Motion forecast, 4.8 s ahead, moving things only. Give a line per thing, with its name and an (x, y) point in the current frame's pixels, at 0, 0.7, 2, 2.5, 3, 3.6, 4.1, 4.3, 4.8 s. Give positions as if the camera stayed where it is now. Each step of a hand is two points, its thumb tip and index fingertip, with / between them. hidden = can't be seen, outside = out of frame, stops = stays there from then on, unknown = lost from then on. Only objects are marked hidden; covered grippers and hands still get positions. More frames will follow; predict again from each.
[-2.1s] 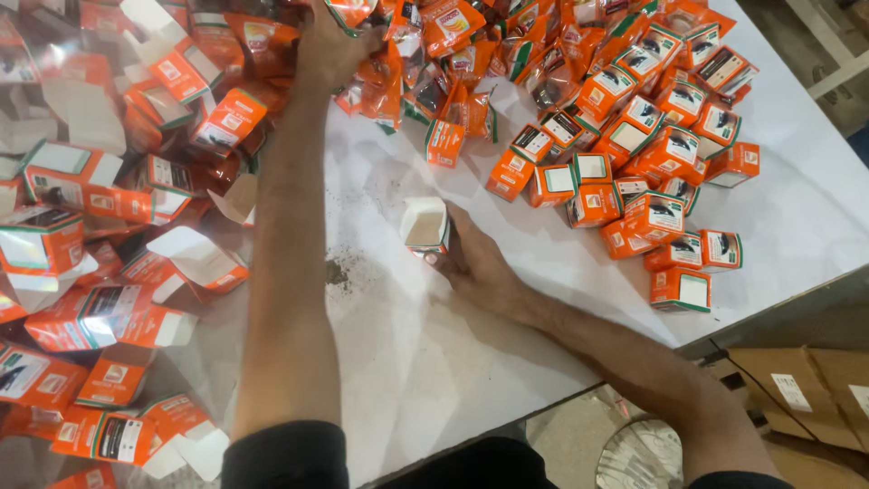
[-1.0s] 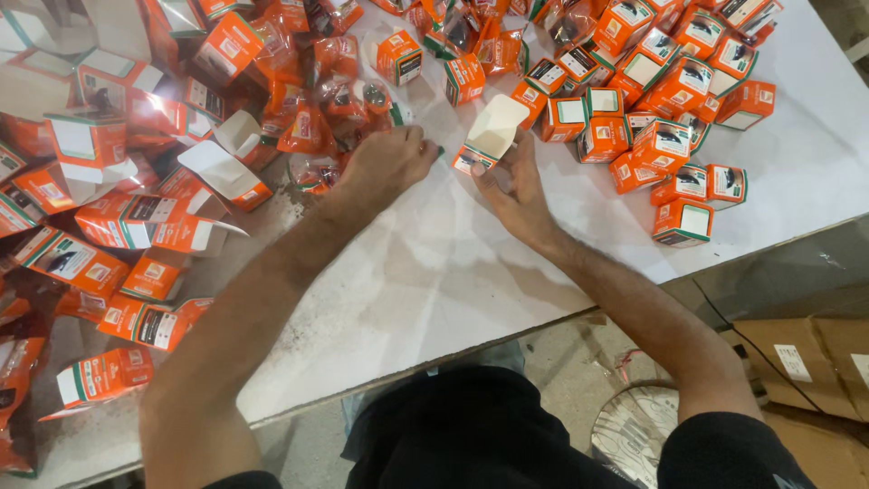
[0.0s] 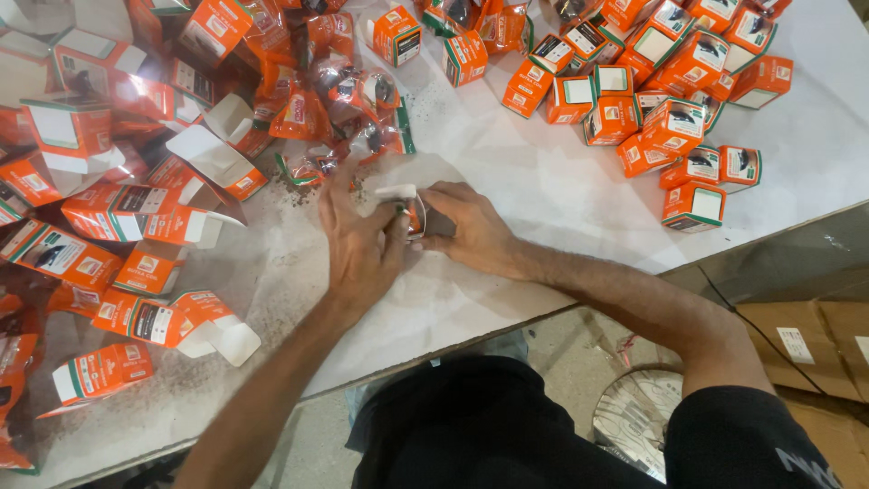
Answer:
small orange carton: (405, 215) (399, 215) (414, 223) (519, 115) stops
small orange carton: (217, 163) (217, 163) (217, 163) (297, 149) (397, 209) (388, 210) (385, 210) (385, 210) (395, 215)
orange and green plastic packet: (312, 164) (312, 164) (312, 164) (319, 172) (325, 179) (390, 215) (390, 215) (384, 213) hidden
left hand: (400, 224)/(398, 208) (380, 205)/(388, 207) (411, 251)/(406, 232) (314, 213)/(327, 183) (321, 189)/(323, 154) (388, 229)/(380, 203) (386, 202)/(389, 190) (375, 215)/(386, 196) (391, 232)/(390, 205)
right hand: (418, 248)/(415, 193) (423, 245)/(403, 206) (420, 249)/(404, 195) (411, 234)/(416, 156) (415, 242)/(407, 192) (410, 245)/(403, 193) (413, 241)/(402, 197) (413, 242)/(394, 205) (413, 237)/(413, 192)

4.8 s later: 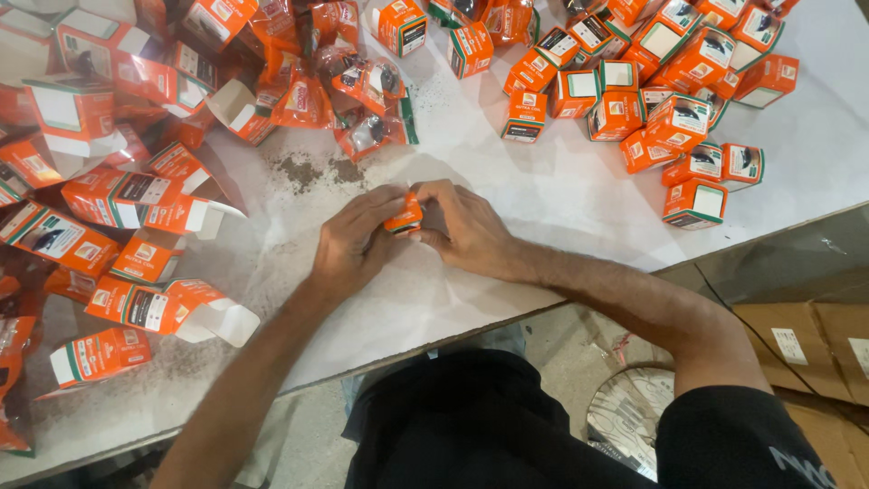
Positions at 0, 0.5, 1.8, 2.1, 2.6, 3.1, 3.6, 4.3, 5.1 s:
small orange carton: (402, 215) (404, 214) (497, 126) stops
small orange carton: (210, 311) (210, 311) (417, 187) (406, 215) (427, 226) (397, 208) (389, 208) (397, 209) (415, 216)
orange and green plastic packet: (375, 132) (375, 132) (389, 134) (381, 231) (424, 228) (406, 215) (387, 214) hidden hidden
left hand: (397, 231)/(397, 204) (406, 246)/(402, 227) (372, 157)/(382, 123) (398, 236)/(365, 226) (422, 241)/(409, 225) (399, 220)/(400, 209) (394, 208)/(392, 200) (396, 212)/(392, 193) (406, 242)/(406, 236)
right hand: (419, 237)/(420, 192) (418, 235)/(407, 203) (431, 222)/(429, 170) (423, 241)/(417, 191) (425, 247)/(414, 197) (420, 245)/(415, 193) (424, 239)/(401, 204) (429, 238)/(413, 211) (420, 238)/(407, 183)

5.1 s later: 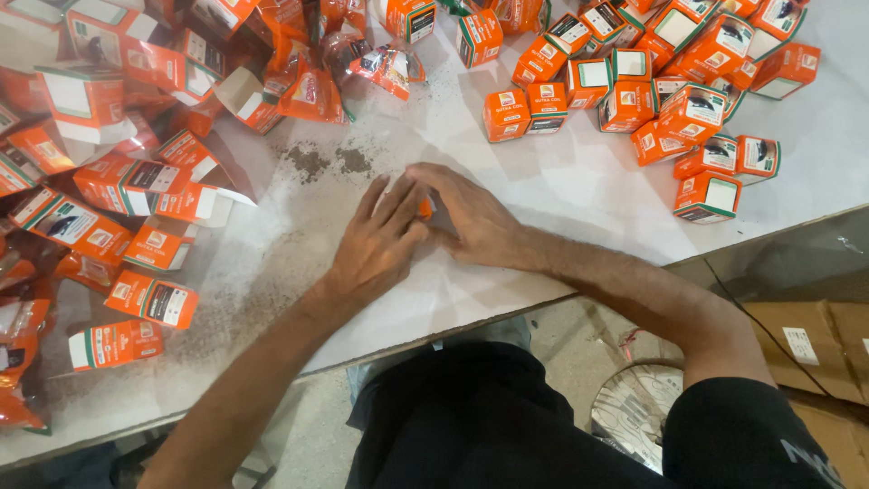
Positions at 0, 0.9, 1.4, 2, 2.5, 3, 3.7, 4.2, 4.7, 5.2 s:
small orange carton: (424, 206) (560, 25) (560, 25) (560, 25) (560, 25) (560, 25) (560, 25) (560, 25) hidden hidden
small orange carton: hidden (424, 176) (411, 190) (414, 185) (408, 191) (413, 195) (424, 199) (426, 192) (591, 115) (591, 115)
small orange carton: hidden hidden (282, 192) (282, 192) (282, 192) (282, 192) (282, 192) (282, 192) (441, 169) (437, 172)
orange and green plastic packet: (312, 94) (300, 123) (294, 138) (415, 193) (410, 196) hidden hidden hidden hidden hidden
orange and green plastic packet: (388, 69) (388, 69) (388, 69) (388, 69) (388, 69) (388, 69) (388, 69) (388, 69) (388, 69) (413, 80)
left hand: (415, 233)/(415, 226) (343, 136)/(360, 86) (314, 173)/(312, 148) (421, 209)/(418, 190) (413, 190)/(413, 177) (409, 182)/(414, 182) (419, 214)/(414, 203) (406, 233)/(410, 198) (434, 208)/(433, 173) (415, 100)/(421, 63)
right hand: (429, 229)/(416, 173) (433, 207)/(432, 152) (430, 223)/(423, 171) (432, 229)/(425, 177) (431, 227)/(434, 170) (437, 224)/(422, 186) (437, 222)/(445, 187) (440, 204)/(430, 160) (440, 187)/(439, 148) (440, 205)/(439, 151)

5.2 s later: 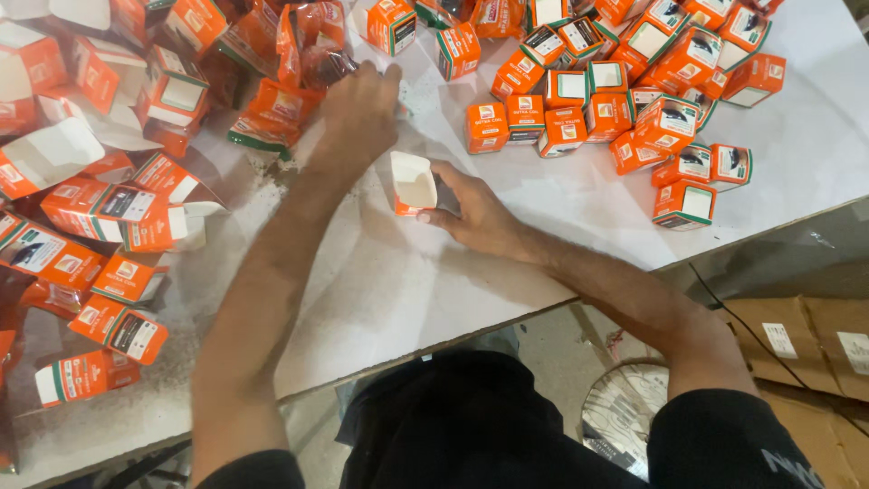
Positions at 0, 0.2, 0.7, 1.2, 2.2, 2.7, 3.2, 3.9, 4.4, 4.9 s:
small orange carton: (413, 185) (400, 198) (400, 215) (397, 212) (397, 219) (401, 216) (471, 116) (576, 48) stops
small orange carton: (98, 211) (98, 211) (98, 211) (98, 211) (98, 211) (98, 211) (98, 211) (418, 182) (400, 205) (394, 196)
orange and green plastic packet: (387, 92) (332, 127) (411, 221) (403, 217) hidden hidden hidden hidden hidden hidden
orange and green plastic packet: (273, 117) (273, 117) (273, 117) (273, 117) (273, 117) (273, 117) (273, 117) (273, 117) (324, 184) (402, 206)
left hand: (390, 112)/(394, 75) (331, 147)/(322, 125) (399, 231)/(402, 199) (397, 209)/(382, 189) (393, 224)/(396, 197) (398, 237)/(393, 223) (259, 214)/(257, 202) (350, 141)/(319, 115) (338, 199)/(330, 177) (403, 224)/(403, 199)
right hand: (417, 217)/(415, 164) (412, 229)/(405, 181) (416, 231)/(399, 193) (415, 245)/(411, 192) (418, 238)/(414, 208) (416, 237)/(412, 204) (455, 158)/(469, 114) (414, 219)/(423, 166) (411, 239)/(406, 188) (409, 240)/(413, 196)

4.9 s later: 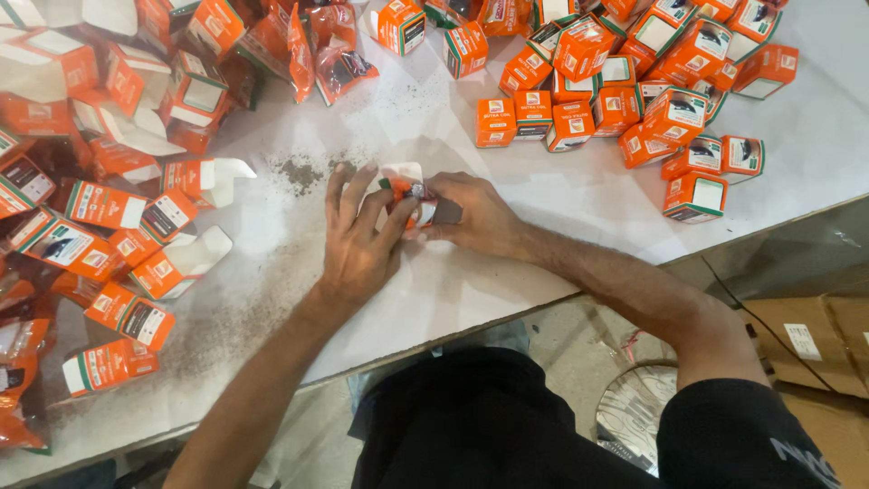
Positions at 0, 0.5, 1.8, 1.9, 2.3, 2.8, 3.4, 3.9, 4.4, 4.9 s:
small orange carton: (405, 197) (404, 202) (418, 209) (419, 209) (420, 207) (461, 79) stops
small orange carton: (204, 181) (204, 181) (204, 181) (204, 181) (204, 181) (311, 177) (409, 197) (404, 201) stops
orange and green plastic packet: (342, 72) (342, 72) (342, 72) (342, 72) (342, 72) (342, 72) (367, 123) (406, 209) (404, 206) (398, 206)
left hand: (413, 224)/(413, 200) (407, 192)/(405, 193) (414, 228)/(410, 215) (419, 234)/(409, 226) (415, 236)/(421, 219) (303, 179)/(307, 156) (361, 131)/(359, 113) (402, 228)/(407, 199) (399, 198)/(387, 170) (380, 190)/(396, 187)
right hand: (420, 240)/(424, 197) (429, 239)/(424, 171) (427, 234)/(436, 196) (429, 234)/(434, 193) (428, 227)/(414, 196) (418, 225)/(428, 140) (425, 226)/(417, 180) (418, 243)/(412, 199) (421, 233)/(421, 170) (425, 231)/(404, 191)

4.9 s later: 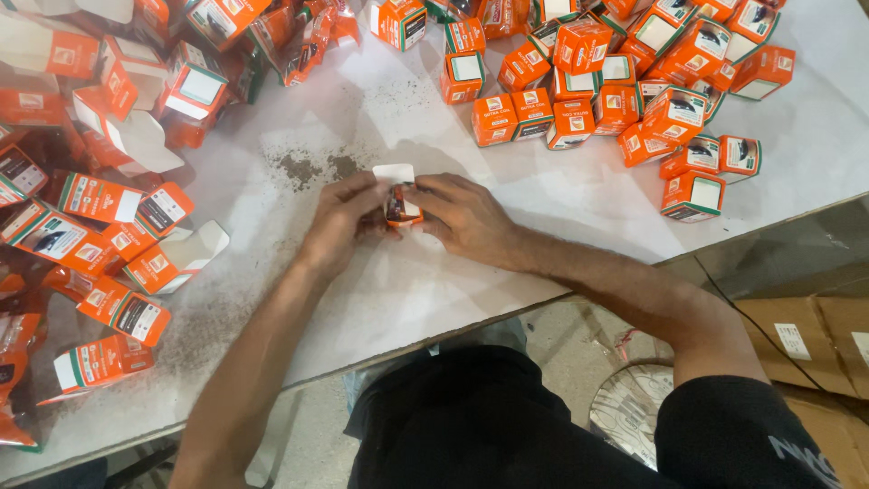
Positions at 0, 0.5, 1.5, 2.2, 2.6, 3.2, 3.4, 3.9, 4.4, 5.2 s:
small orange carton: (398, 198) (405, 206) (549, 70) stops
small orange carton: (194, 91) (194, 91) hidden (403, 198) (404, 198) (400, 196) (399, 197) (399, 197) (407, 203) (496, 48)
orange and green plastic packet: (307, 48) (307, 48) (307, 48) (360, 154) (416, 215) (410, 202) (404, 205) hidden hidden hidden
left hand: (379, 189)/(395, 186) (401, 225)/(399, 200) (336, 140)/(335, 98) (339, 162)/(342, 149) (407, 218)/(407, 194) (405, 197)/(398, 187) (400, 200)/(403, 187) (390, 198)/(391, 190) (402, 218)/(403, 199) (249, 119)/(225, 92)
right hand: (424, 230)/(403, 190) (418, 230)/(424, 188) (415, 203)/(428, 137) (418, 228)/(417, 176) (418, 229)/(417, 186) (418, 232)/(417, 184) (416, 231)/(425, 174) (419, 229)/(406, 192) (419, 225)/(433, 185) (436, 167)/(452, 110)

